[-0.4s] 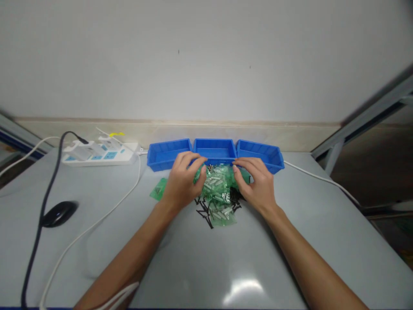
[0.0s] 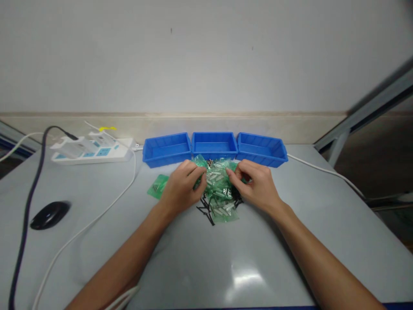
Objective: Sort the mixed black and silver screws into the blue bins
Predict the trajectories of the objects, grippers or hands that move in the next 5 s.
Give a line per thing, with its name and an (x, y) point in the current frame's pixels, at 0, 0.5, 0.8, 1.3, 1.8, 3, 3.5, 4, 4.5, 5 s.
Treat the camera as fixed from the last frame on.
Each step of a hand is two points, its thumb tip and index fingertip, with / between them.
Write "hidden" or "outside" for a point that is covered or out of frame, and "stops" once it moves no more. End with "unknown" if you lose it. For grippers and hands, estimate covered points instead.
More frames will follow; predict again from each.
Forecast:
green bag of screws: hidden (239, 173) (239, 173) (237, 169) (222, 173) (170, 150) (170, 150) hidden hidden hidden
green bag of screws: hidden hidden hidden hidden hidden (224, 172) (205, 159) (174, 150) stops
black screw: hidden hidden hidden hidden hidden hidden hidden (248, 187) (250, 185) (241, 181)
left hand: (204, 174)/(206, 177) (210, 180)/(209, 184) (208, 178)/(207, 182) (211, 181)/(213, 179) (217, 182)/(210, 198) (220, 185)/(212, 199) (203, 166)/(201, 182) (195, 156)/(201, 164) (208, 168)/(211, 174) (218, 181)/(219, 181)
right hand: (229, 172)/(241, 183) (247, 172)/(243, 165) (255, 176)/(247, 166) (243, 176)/(241, 170) (233, 176)/(231, 156) (237, 175)/(232, 162) (240, 174)/(241, 166) (253, 193)/(248, 189) (253, 187)/(247, 183) (242, 183)/(241, 180)

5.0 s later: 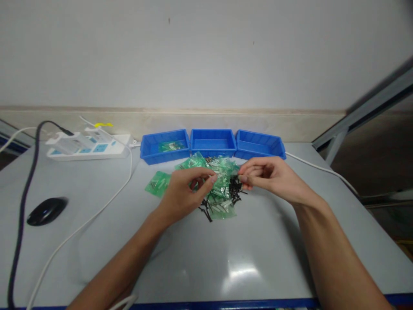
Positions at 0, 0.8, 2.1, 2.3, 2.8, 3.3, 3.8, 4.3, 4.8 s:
black screw: (238, 178) (212, 146) stops
green bag of screws: hidden hidden (213, 166) (213, 166) (214, 166) (216, 166) (212, 169) (216, 168) (161, 148)
left hand: (216, 178)/(217, 178) (207, 185)/(210, 171) (188, 158)/(190, 155) (196, 166)/(200, 162) (198, 169)/(203, 166) (199, 171)/(204, 167) (202, 174)/(208, 171) (213, 180)/(213, 178) (169, 144)/(174, 147)
right hand: (240, 180)/(239, 177) (228, 169)/(225, 158) (217, 172)/(220, 161) (219, 169)/(221, 159) (221, 168)/(225, 160) (223, 170)/(226, 162) (222, 175)/(213, 169) (224, 170)/(224, 163) (222, 178)/(214, 159)

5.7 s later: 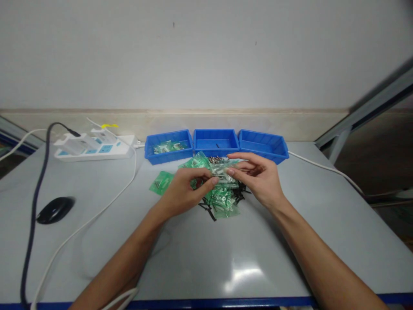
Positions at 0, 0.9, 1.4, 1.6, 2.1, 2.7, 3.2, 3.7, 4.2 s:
green bag of screws: (221, 171) (167, 148) (167, 148) (167, 148) (167, 148) hidden hidden hidden hidden
green bag of screws: hidden (224, 171) (229, 167) (224, 172) (217, 170) (167, 147) (167, 147) (167, 147) hidden
green bag of screws: hidden hidden hidden hidden hidden (234, 166) (236, 166) (222, 169) (169, 146)
left hand: (218, 179)/(213, 191) (184, 151)/(187, 147) (217, 173)/(217, 171) (221, 180)/(214, 191) (215, 172)/(211, 185) (190, 152)/(193, 152) (205, 161)/(207, 165) (217, 175)/(212, 184) (182, 146)/(187, 150)
right hand: (225, 171)/(226, 158) (231, 175)/(223, 167) (231, 167)/(234, 160) (226, 175)/(229, 166) (237, 155)/(234, 152) (240, 165)/(236, 158) (241, 169)/(235, 160) (226, 172)/(228, 147) (219, 188)/(223, 174)

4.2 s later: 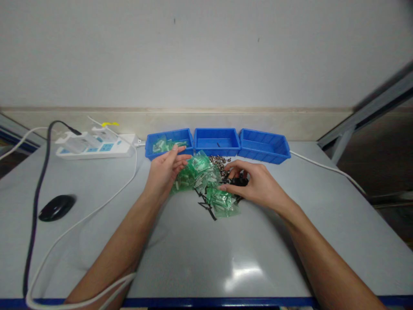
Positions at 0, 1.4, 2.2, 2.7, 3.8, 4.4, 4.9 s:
green bag of screws: (221, 195) (173, 146) (174, 145) hidden hidden hidden hidden
green bag of screws: (226, 208) (225, 201) (226, 171) (174, 144) hidden hidden hidden
green bag of screws: hidden hidden hidden (200, 162) (196, 163) (208, 157) (172, 144)
left hand: (182, 145)/(188, 149) (177, 160)/(187, 146) (217, 176)/(217, 167) (179, 150)/(184, 149) (177, 157)/(185, 147) (202, 160)/(196, 151) (189, 156)/(187, 145)
right hand: (219, 188)/(223, 173) (223, 208)/(222, 186) (226, 175)/(229, 162) (228, 167)/(229, 155) (202, 165)/(202, 162) (220, 158)/(225, 149) (205, 174)/(202, 158)

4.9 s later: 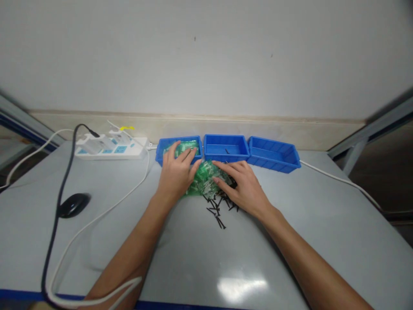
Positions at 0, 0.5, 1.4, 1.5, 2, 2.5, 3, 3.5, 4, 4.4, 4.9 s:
green bag of screws: (209, 171) (214, 166) (186, 149) (185, 148) (185, 149) hidden hidden hidden hidden hidden hidden
green bag of screws: hidden hidden (217, 173) (217, 173) (222, 163) (184, 149) (184, 148) (184, 148) hidden hidden hidden
green bag of screws: hidden hidden hidden hidden hidden (211, 173) (207, 175) (209, 171) (216, 162) (224, 165) (177, 151)
left hand: (199, 161)/(198, 150) (203, 161)/(206, 157) (191, 156)/(194, 149) (196, 159)/(199, 149) (218, 170)/(214, 158) (188, 155)/(192, 153) (195, 159)/(196, 154) (203, 167)/(204, 168) (209, 168)/(208, 161) (221, 172)/(218, 167) (170, 152)/(171, 150)
right hand: (215, 179)/(213, 164) (222, 165)/(222, 164) (226, 178)/(229, 174) (227, 176)/(229, 171) (232, 165)/(239, 159) (221, 177)/(214, 171) (212, 176)/(211, 174) (217, 170)/(217, 166) (224, 165)/(225, 161) (232, 171)/(237, 154) (220, 175)/(217, 168)

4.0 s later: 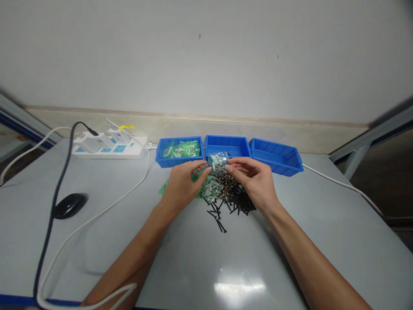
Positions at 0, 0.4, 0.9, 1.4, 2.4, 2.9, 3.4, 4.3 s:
green bag of screws: (218, 164) (226, 167) (178, 151) hidden hidden hidden hidden hidden
green bag of screws: hidden hidden (198, 179) (196, 180) (219, 170) (194, 150) (168, 152) (181, 151)
green bag of screws: hidden hidden hidden hidden hidden (192, 193) (183, 191) (220, 175)
left hand: (210, 170)/(209, 163) (223, 175)/(220, 169) (171, 153)/(172, 151) (190, 160)/(192, 164) (215, 174)/(211, 162) (188, 180)/(191, 181) (185, 202)/(185, 185) (219, 179)/(215, 172)
right hand: (225, 168)/(227, 163) (235, 174)/(239, 157) (221, 178)/(219, 171) (199, 185)/(197, 178) (218, 180)/(217, 174) (208, 154)/(201, 151) (180, 151)/(167, 155) (222, 183)/(223, 177)

